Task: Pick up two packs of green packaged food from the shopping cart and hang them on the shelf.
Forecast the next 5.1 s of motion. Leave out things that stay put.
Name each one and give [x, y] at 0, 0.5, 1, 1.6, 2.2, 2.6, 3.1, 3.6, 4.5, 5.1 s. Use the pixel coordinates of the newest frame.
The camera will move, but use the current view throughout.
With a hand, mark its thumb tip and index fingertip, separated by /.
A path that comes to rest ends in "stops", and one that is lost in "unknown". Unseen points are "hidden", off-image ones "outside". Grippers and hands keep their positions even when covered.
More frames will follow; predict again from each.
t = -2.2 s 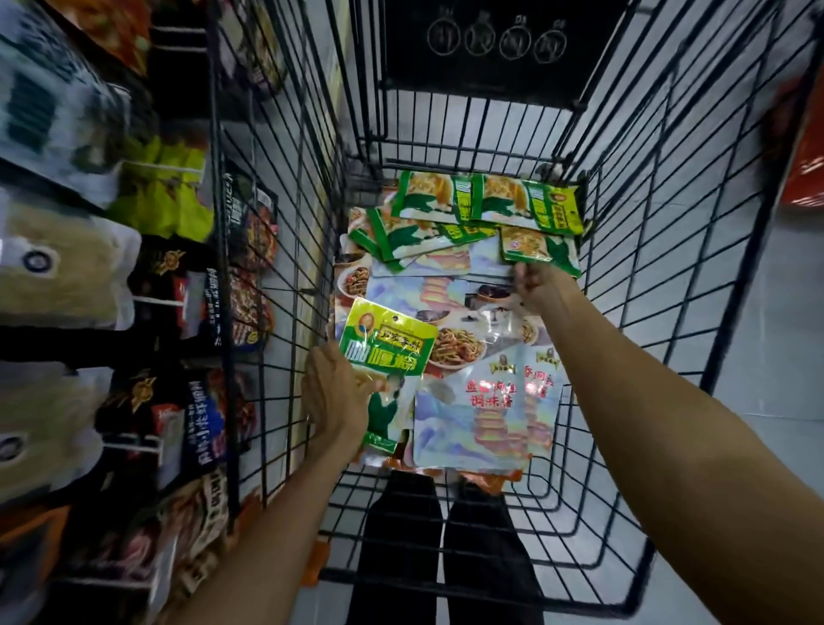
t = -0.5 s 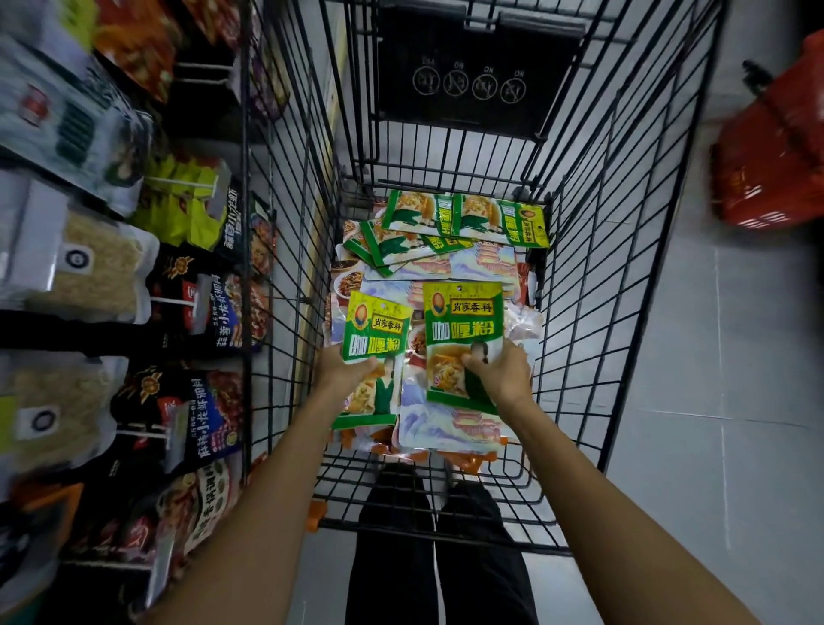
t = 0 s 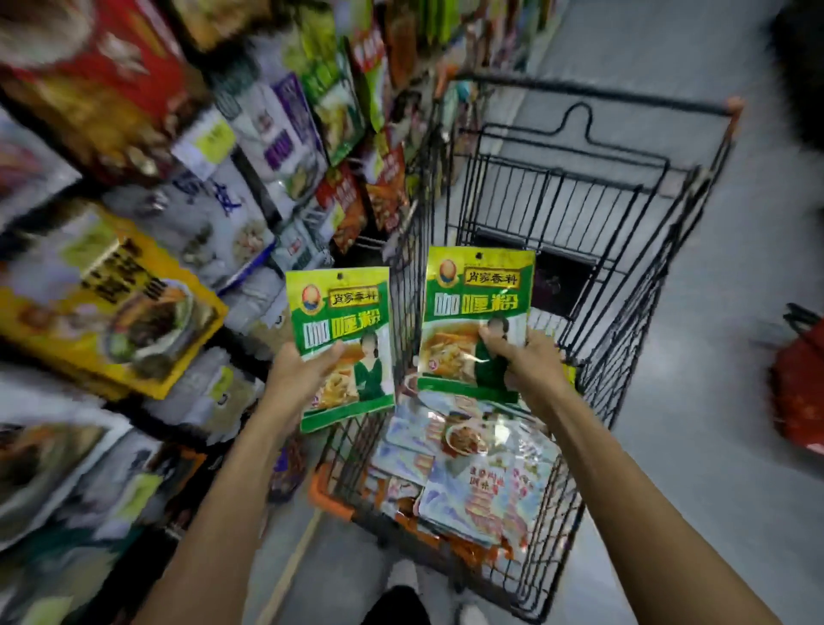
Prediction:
green curry powder packet: [475, 322] outside hidden hidden hidden hidden hidden hidden hidden hidden
right hand: [479, 333]/[483, 338] outside/[32, 94] unknown

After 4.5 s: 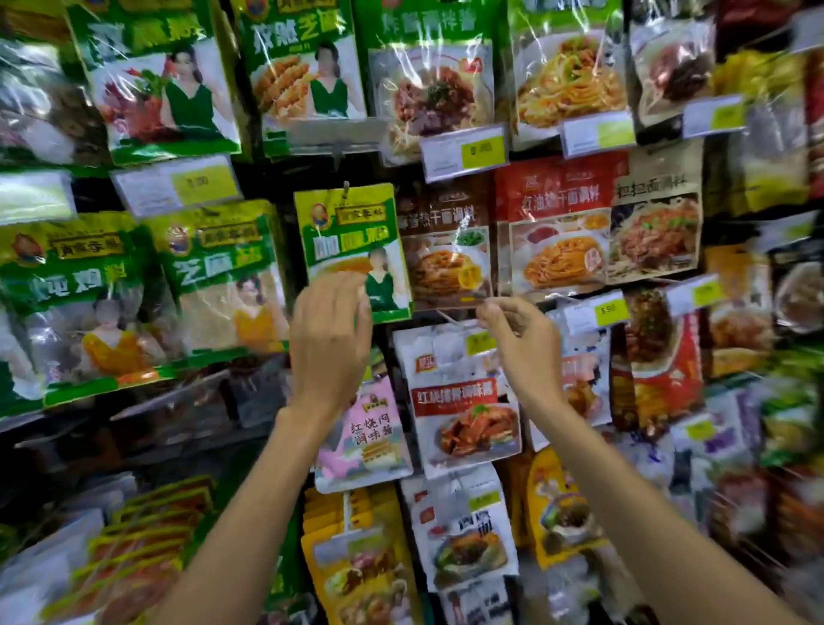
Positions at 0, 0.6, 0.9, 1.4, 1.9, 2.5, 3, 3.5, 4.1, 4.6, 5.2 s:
green curry powder packet: hidden outside outside outside outside outside outside outside outside outside [678, 403]
green curry powder packet: hidden outside outside outside outside outside outside outside outside outside [516, 372]
left hand: [359, 296]/[356, 278] outside outside outside outside outside outside outside outside outside [505, 372]/[498, 358]
right hand: [488, 304]/[480, 303] outside outside outside outside outside outside outside outside outside [682, 413]/[693, 414]

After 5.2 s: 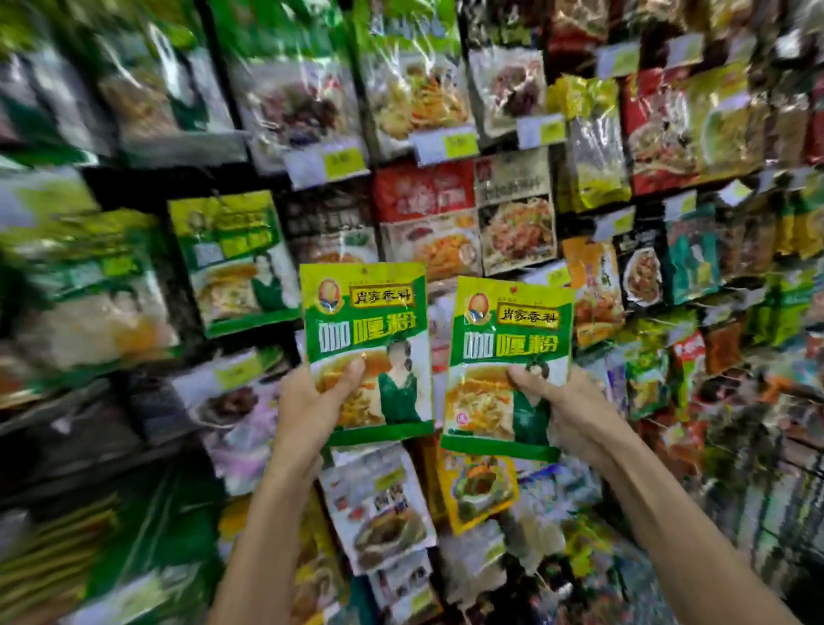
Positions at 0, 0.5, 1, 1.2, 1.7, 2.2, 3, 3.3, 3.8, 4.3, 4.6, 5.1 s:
green curry powder packet: [507, 367] [275, 292] [233, 255] [242, 258] [251, 260] hidden hidden hidden hidden hidden hidden hidden
green curry powder packet: [367, 353] [72, 292] [61, 283] [64, 280] [98, 267] [198, 260] [236, 264] [241, 265] [238, 262] hidden hidden hidden
left hand: [364, 355]/[360, 344] [74, 299]/[68, 297] [59, 281]/[56, 297] [59, 276]/[54, 300] [99, 269]/[92, 265] [169, 250]/[168, 264] [75, 198]/[37, 166] [72, 198]/[35, 164] [93, 219]/[67, 185] [567, 518]/[566, 538] [670, 556]/[663, 554] [669, 558]/[660, 550]
right hand: [508, 375]/[514, 374] [281, 275]/[288, 301] [244, 234]/[253, 258] [251, 240]/[258, 263] [259, 249]/[268, 263] [215, 250]/[230, 271] [251, 257]/[259, 282] [256, 260]/[261, 275] [328, 275]/[330, 269] [726, 615]/outside outside outside

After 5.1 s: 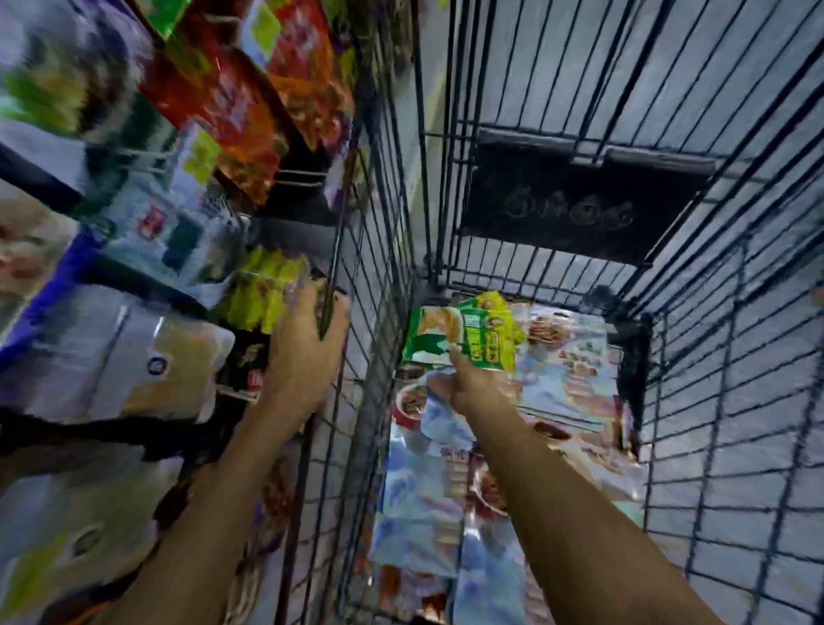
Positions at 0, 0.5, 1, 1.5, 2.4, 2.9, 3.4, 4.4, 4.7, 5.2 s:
green curry powder packet: [458, 336] [472, 342] [564, 401] [564, 375] [565, 393] [638, 342] hidden hidden hidden hidden
green curry powder packet: [489, 307] [489, 307] [489, 307] [489, 326] [473, 330] [464, 286] hidden hidden hidden hidden
left hand: [342, 293]/[330, 280] [346, 288]/[351, 280] [344, 291]/[347, 289] [463, 293]/[464, 290] [467, 338]/[452, 309] [440, 298]/[434, 281] unknown
right hand: [445, 356]/[439, 365] [473, 360]/[473, 372] [544, 404]/[545, 426] [571, 383]/[569, 398] [557, 405]/[557, 411] [638, 360]/[631, 365] unknown

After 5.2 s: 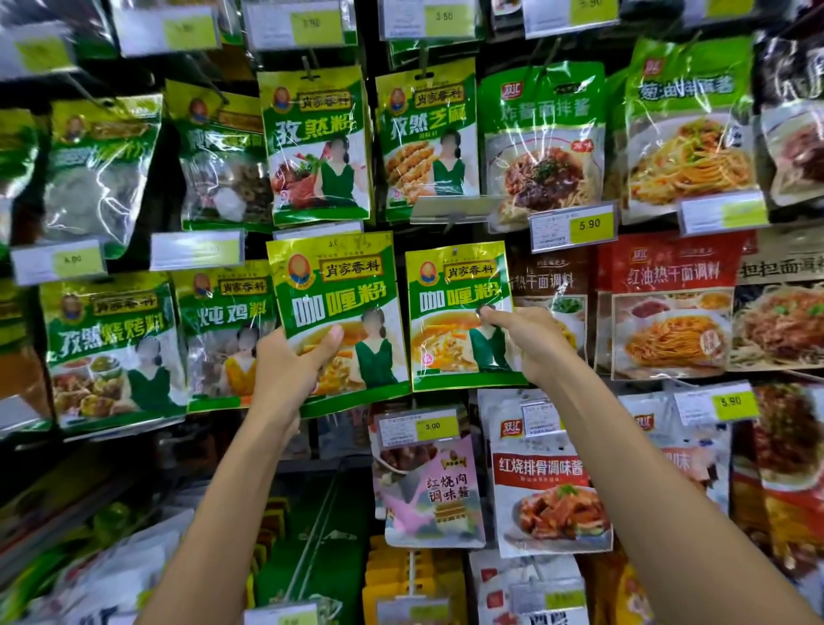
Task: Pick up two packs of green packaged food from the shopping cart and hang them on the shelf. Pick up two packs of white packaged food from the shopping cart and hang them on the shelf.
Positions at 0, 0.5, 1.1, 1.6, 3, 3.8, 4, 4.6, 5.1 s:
green curry powder packet: [340, 323] [393, 330] [453, 326] [455, 317] [457, 319] hidden hidden hidden hidden
left hand: [344, 327]/[333, 324] [395, 333]/[388, 331] [339, 243]/[319, 213] [336, 249]/[321, 221] [343, 263]/[330, 225] outside outside outside outside
right hand: [476, 308]/[483, 322] [479, 320]/[485, 319] [468, 317]/[468, 333] [466, 312]/[478, 335] [500, 340]/[519, 336] outside unknown

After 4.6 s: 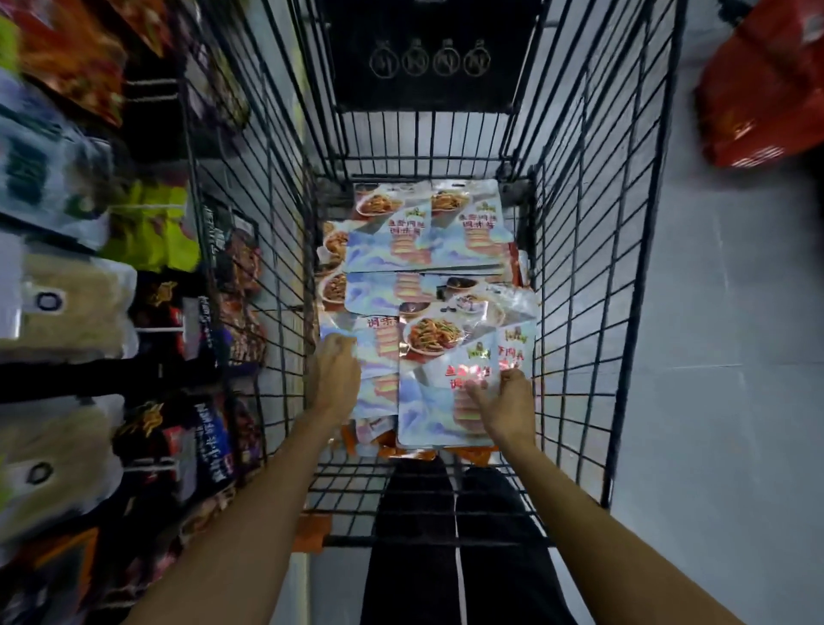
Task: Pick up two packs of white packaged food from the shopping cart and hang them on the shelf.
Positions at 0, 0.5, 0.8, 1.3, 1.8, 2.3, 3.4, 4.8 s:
white and blue sauce pouch: [448, 376] [480, 381] [478, 378] [475, 374] [473, 375] [478, 391] [336, 285] hidden
white and blue sauce pouch: [368, 356] [374, 363] [380, 365] [394, 354] [397, 345] [377, 382] outside hidden
left hand: [352, 353]/[350, 333] [393, 397]/[387, 367] [358, 361]/[325, 341] [385, 344]/[375, 348] [410, 334]/[387, 343] [381, 382]/[374, 383] outside unknown
right hand: [467, 381]/[487, 382] [513, 397]/[518, 399] [511, 389]/[517, 393] [491, 377]/[505, 390] [479, 386]/[488, 384] [475, 405]/[487, 407] [362, 287]/[386, 309] unknown

